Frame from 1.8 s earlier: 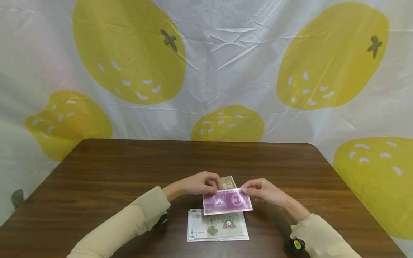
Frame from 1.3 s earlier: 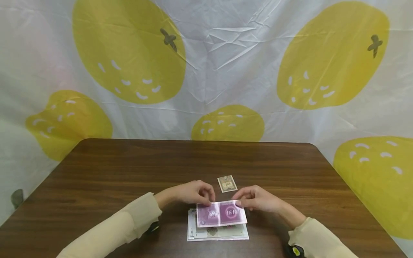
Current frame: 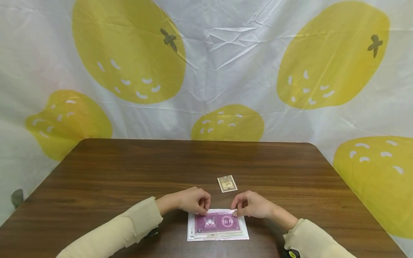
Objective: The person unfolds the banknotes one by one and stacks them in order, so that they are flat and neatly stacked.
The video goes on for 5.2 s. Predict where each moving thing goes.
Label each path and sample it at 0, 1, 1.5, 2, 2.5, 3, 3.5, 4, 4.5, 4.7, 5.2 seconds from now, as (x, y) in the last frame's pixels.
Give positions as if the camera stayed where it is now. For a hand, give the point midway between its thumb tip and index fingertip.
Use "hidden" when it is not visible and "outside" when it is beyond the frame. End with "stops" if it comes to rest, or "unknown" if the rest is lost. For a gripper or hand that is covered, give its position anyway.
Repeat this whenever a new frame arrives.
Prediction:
small brown banknote: (227, 183) (227, 183) (227, 183) (227, 183) (227, 184) (228, 184) (227, 184) (228, 184) (226, 175) (227, 174) (228, 178)
left hand: (208, 208) (213, 182) (215, 175) (219, 175) (222, 177) (221, 178) (221, 179) (221, 176) (218, 170) (219, 170) (219, 175)
right hand: (234, 208) (237, 185) (240, 176) stops

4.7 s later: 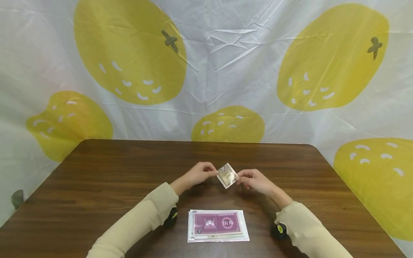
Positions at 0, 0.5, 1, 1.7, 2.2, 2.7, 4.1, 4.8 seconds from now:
small brown banknote: (227, 176) (228, 179) (228, 179) (227, 178) (223, 171) (225, 180) (219, 207) (218, 220)
left hand: (219, 172) (220, 176) (221, 178) (218, 172) (218, 170) (215, 174) (209, 197) (206, 209)
right hand: (237, 177) (237, 178) (237, 178) (237, 178) (236, 179) (238, 178) (235, 196) (234, 207)

